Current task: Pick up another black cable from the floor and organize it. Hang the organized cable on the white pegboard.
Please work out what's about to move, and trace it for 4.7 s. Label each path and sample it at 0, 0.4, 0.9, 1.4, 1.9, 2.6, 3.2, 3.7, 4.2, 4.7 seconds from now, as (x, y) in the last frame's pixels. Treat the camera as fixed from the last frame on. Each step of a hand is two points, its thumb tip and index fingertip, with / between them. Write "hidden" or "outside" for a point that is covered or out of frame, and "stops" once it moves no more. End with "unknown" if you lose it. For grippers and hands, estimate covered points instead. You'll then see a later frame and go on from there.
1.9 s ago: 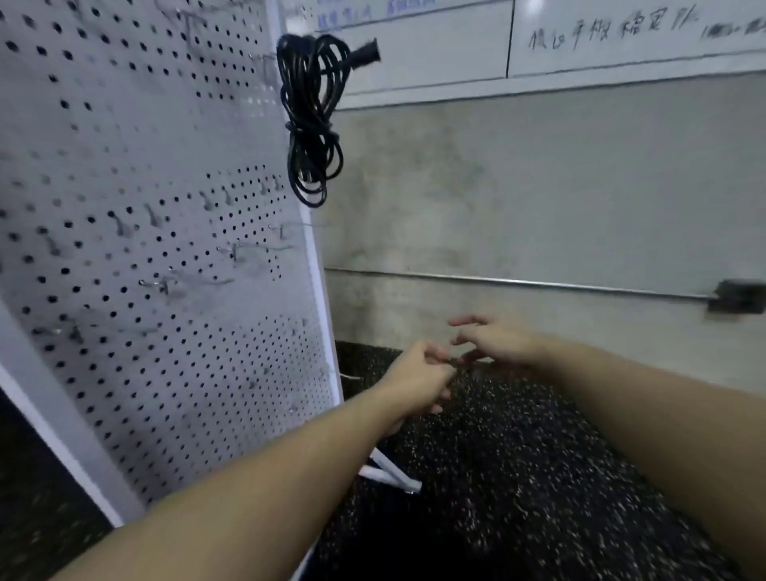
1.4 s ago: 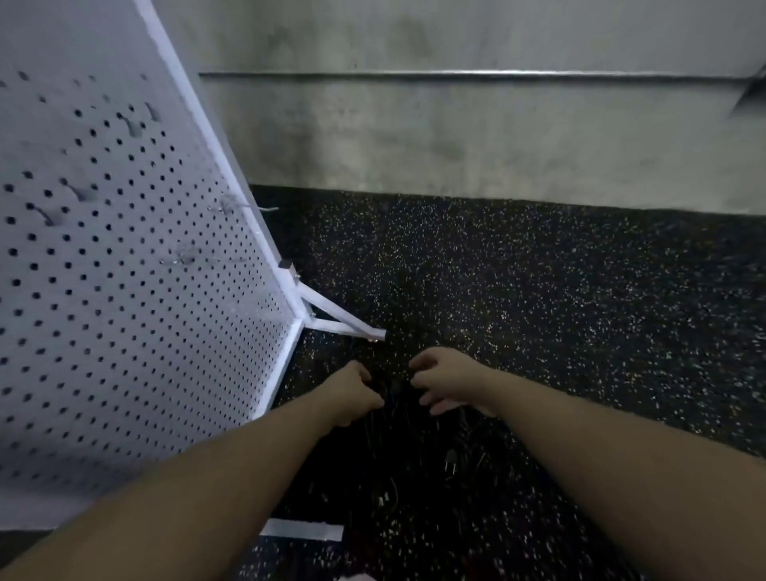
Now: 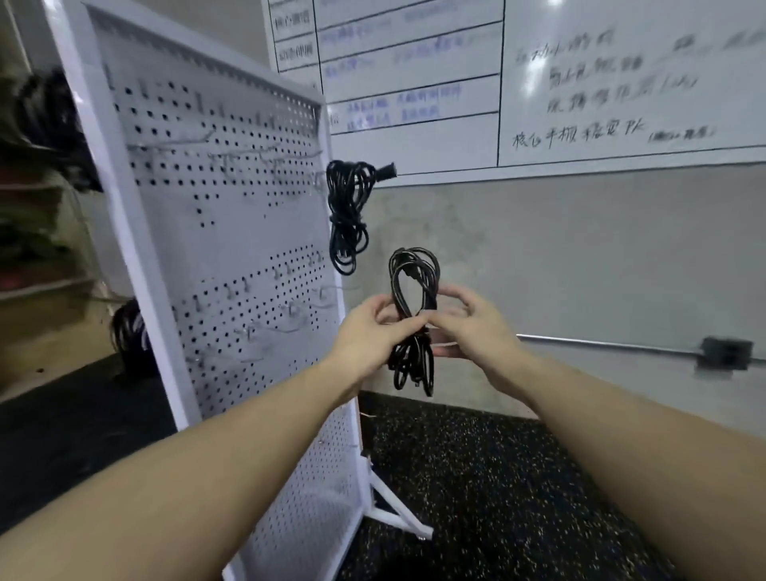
thin coiled black cable: (413, 321) (356, 214) (331, 184) (330, 211) (320, 205) stops
thick coiled black power cord: hidden hidden hidden hidden hidden outside outside (421, 426) (381, 259) (309, 194)
left hand: (427, 317)/(416, 301) (360, 218)/(356, 185) (333, 181)/(329, 157) (337, 218)/(341, 199) (434, 370)/(435, 351) outside/(371, 574) outside/(385, 571) (418, 423)/(403, 404) (378, 250)/(347, 225) (296, 167)/(258, 146)
right hand: (417, 313)/(423, 290) (363, 203)/(369, 166) (339, 168)/(340, 145) (348, 223)/(346, 208) (437, 373)/(433, 364) (418, 578)/(418, 567) (408, 566)/(410, 550) (443, 404)/(441, 391) (397, 243)/(406, 192) (313, 159)/(319, 109)

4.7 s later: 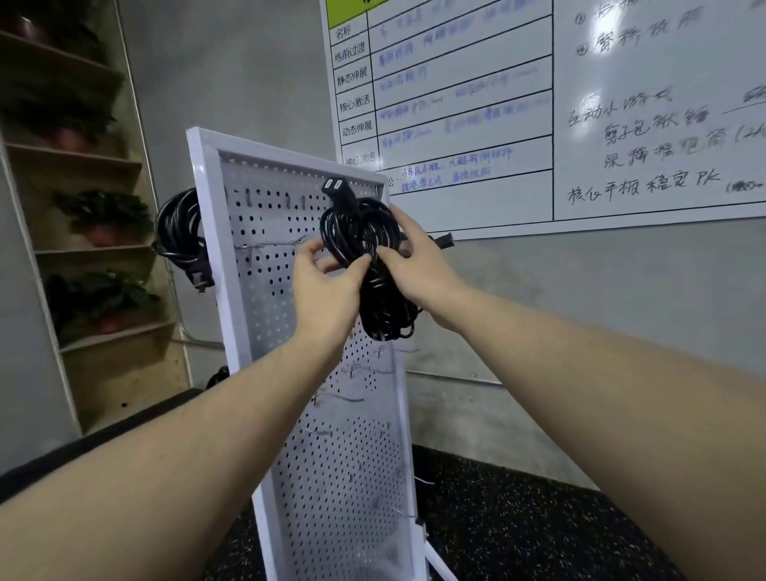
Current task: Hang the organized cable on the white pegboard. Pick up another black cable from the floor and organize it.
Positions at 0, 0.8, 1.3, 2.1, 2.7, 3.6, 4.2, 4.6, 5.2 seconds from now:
thick coiled black power cord: (371, 264) (354, 277) stops
looped black power cord: hidden hidden hidden outside (509, 531) (353, 296) (304, 294) (299, 310) (299, 310)
left hand: (367, 257)/(335, 239) (398, 342)/(367, 289) outside/(507, 579) outside (508, 559)/(496, 541) (345, 320)/(324, 295) (304, 312)/(283, 298) (382, 381)/(300, 334) outside
right hand: (382, 247)/(387, 202) (432, 341)/(427, 313) (534, 564)/(523, 546) outside (513, 526)/(516, 511) (333, 316)/(349, 263) (286, 305)/(326, 258) (368, 364)/(387, 331) (512, 571)/(517, 556)

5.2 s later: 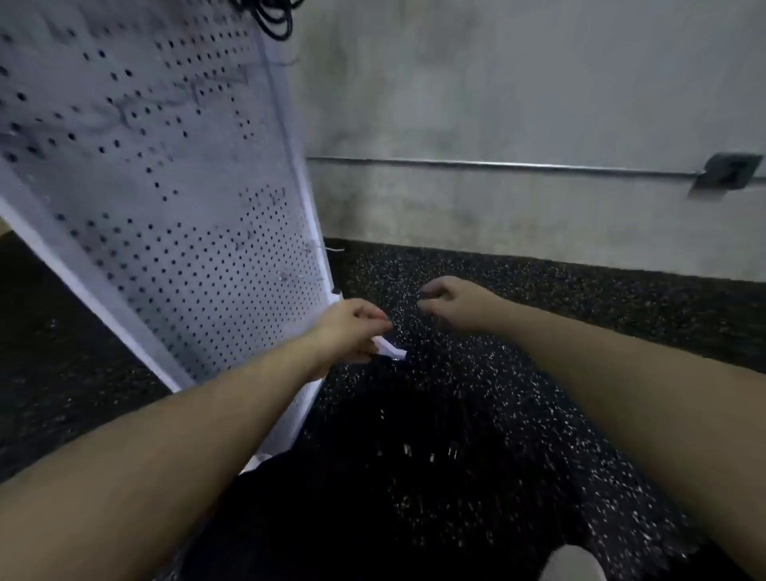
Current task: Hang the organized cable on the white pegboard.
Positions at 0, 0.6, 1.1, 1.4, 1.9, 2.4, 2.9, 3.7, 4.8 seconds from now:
large black cable bundle: hidden (396, 396) (390, 393) (399, 352) (374, 239) outside outside (75, 182) (104, 194)
left hand: (390, 326)/(386, 324) (390, 408)/(384, 399) (379, 421)/(398, 416) (387, 369)/(403, 360) (377, 210)/(402, 225) outside outside (77, 129)/(43, 104) (123, 166)/(36, 103)
right hand: (417, 302)/(423, 292) (402, 411)/(413, 395) (390, 411)/(406, 401) (399, 366)/(411, 352) (404, 207)/(404, 187) outside outside (104, 101)/(118, 62) (157, 135)/(140, 140)

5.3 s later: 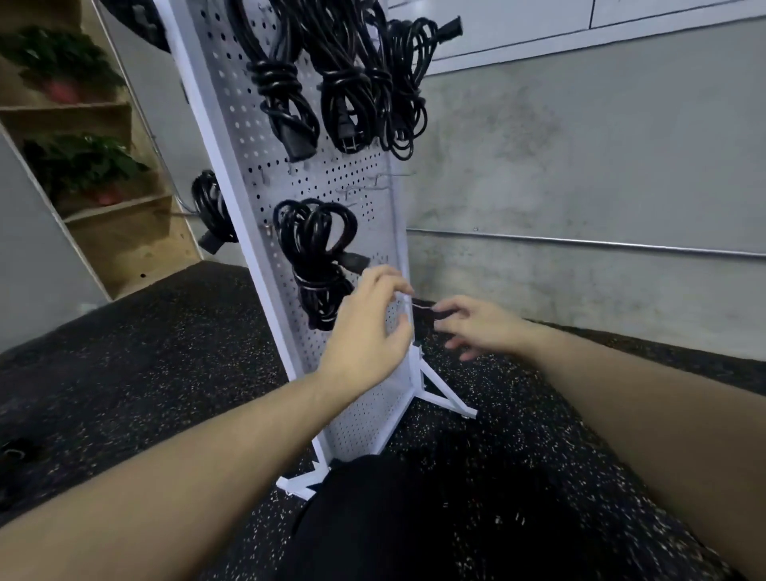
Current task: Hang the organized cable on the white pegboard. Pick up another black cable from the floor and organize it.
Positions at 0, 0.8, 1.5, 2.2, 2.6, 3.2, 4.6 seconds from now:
long black cable bundle: hidden (455, 466) (466, 409) (431, 254) (372, 227) (348, 225) (328, 252)
left hand: (404, 317)/(411, 296) (459, 455)/(442, 441) (473, 409)/(458, 381) (443, 241)/(412, 219) (394, 221)/(337, 181) (394, 235)/(330, 190) (450, 442)/(446, 435)
right hand: (434, 323)/(432, 311) (476, 468)/(468, 462) (480, 392)/(486, 388) (461, 233)/(461, 207) (405, 201)/(403, 173) (375, 206)/(372, 186) (466, 435)/(459, 434)

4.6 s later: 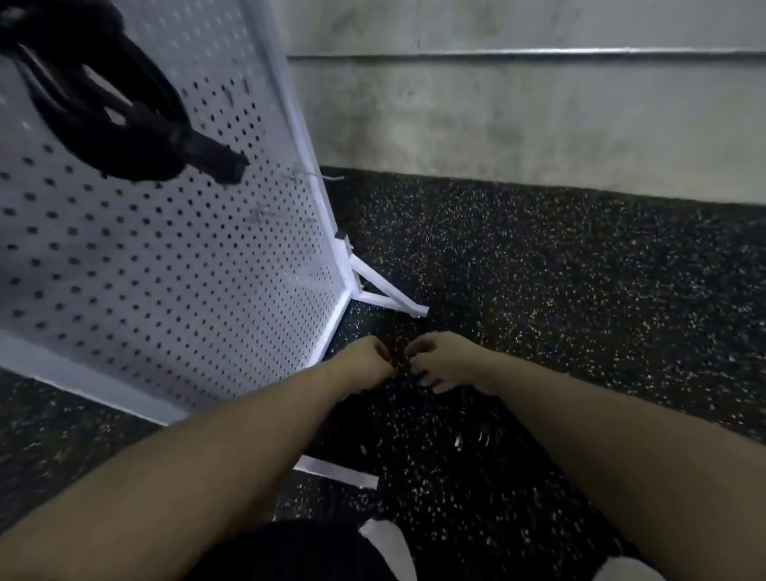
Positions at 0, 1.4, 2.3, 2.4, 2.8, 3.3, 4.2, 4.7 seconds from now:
small coiled black cable: hidden (440, 180) outside outside outside stops
bundled black cable: hidden hidden hidden hidden hidden hidden (451, 338) (467, 179)
left hand: (394, 371)/(388, 359) (429, 183)/(428, 179) outside outside (258, 52)/outside (439, 356)/(441, 350) (457, 351)/(440, 318) (446, 175)/(429, 101)
right hand: (415, 358)/(405, 354) (451, 161)/(453, 138) outside outside (300, 43)/outside (473, 326)/(473, 304) (491, 348)/(492, 343) (463, 186)/(465, 178)

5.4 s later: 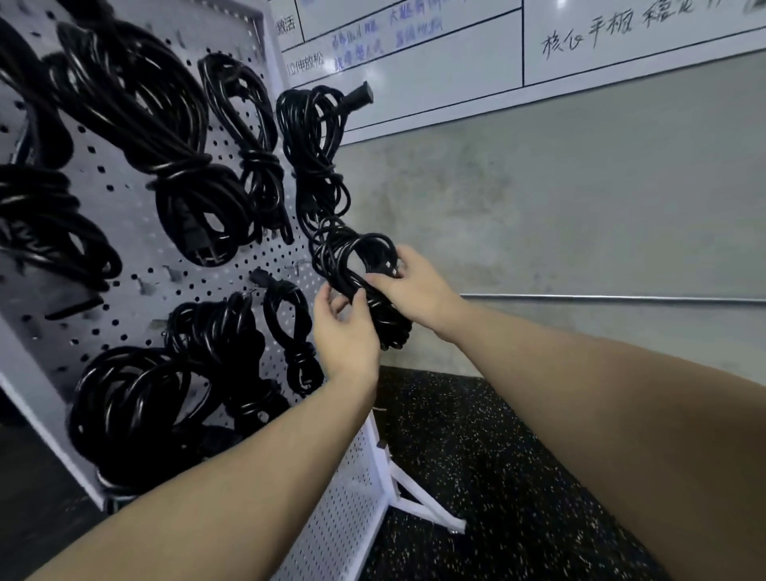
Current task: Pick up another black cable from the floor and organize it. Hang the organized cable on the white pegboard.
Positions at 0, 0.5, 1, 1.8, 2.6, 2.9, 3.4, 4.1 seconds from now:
bundled black cable: (363, 278) (341, 285) (343, 291) stops
short bundled black cable: hidden hidden hidden hidden outside (526, 574) (467, 532) (377, 463)
left hand: (357, 289)/(327, 282) (333, 297)/(312, 285) (393, 384)/(371, 347) outside outside (521, 578)/(506, 555) (455, 519)/(446, 489) (374, 465)/(351, 436)
right hand: (366, 275)/(374, 259) (346, 284)/(354, 269) (396, 359)/(406, 339) outside outside (535, 565)/(520, 532) (472, 504)/(458, 482) (385, 453)/(377, 437)

